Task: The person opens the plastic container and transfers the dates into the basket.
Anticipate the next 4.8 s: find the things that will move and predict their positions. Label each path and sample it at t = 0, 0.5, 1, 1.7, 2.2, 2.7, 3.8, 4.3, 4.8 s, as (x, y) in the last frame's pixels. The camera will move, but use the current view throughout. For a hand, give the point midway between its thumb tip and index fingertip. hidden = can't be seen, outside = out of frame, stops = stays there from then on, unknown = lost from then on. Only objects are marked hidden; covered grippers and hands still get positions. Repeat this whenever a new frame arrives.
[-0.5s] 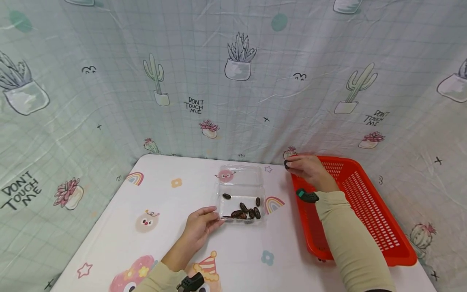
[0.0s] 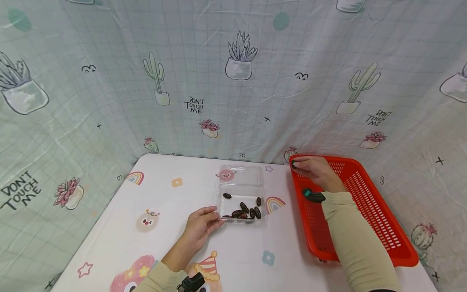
dark brown date: (293, 165) (300, 168) (305, 171) (308, 175) (304, 179) (303, 184) hidden hidden hidden
right hand: (292, 161) (299, 163) (304, 166) (307, 171) (305, 176) (301, 180) (271, 164) (238, 196) (229, 212)

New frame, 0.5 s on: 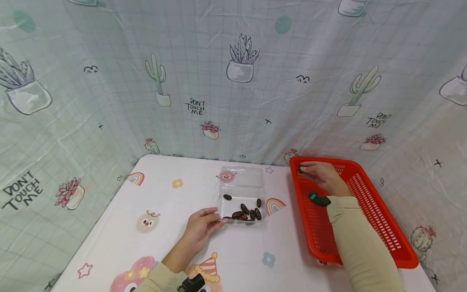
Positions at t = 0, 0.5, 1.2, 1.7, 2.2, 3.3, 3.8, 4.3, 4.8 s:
dark brown date: (301, 170) (305, 173) (308, 177) (304, 181) (303, 186) hidden hidden hidden hidden
right hand: (299, 165) (305, 168) (307, 172) (305, 177) (301, 182) (272, 166) (238, 197) (229, 213) (230, 217)

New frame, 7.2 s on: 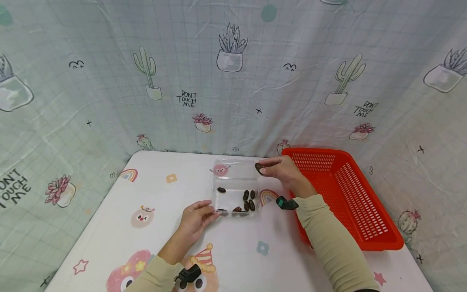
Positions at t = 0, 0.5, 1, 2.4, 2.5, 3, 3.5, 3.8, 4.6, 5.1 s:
dark brown date: (259, 168) (273, 165) (286, 163) (299, 167) (299, 167) (301, 170) (301, 171) (301, 172) (301, 176) (298, 178)
right hand: (259, 168) (273, 164) (286, 162) (299, 167) (299, 167) (302, 169) (301, 170) (301, 170) (301, 175) (301, 176)

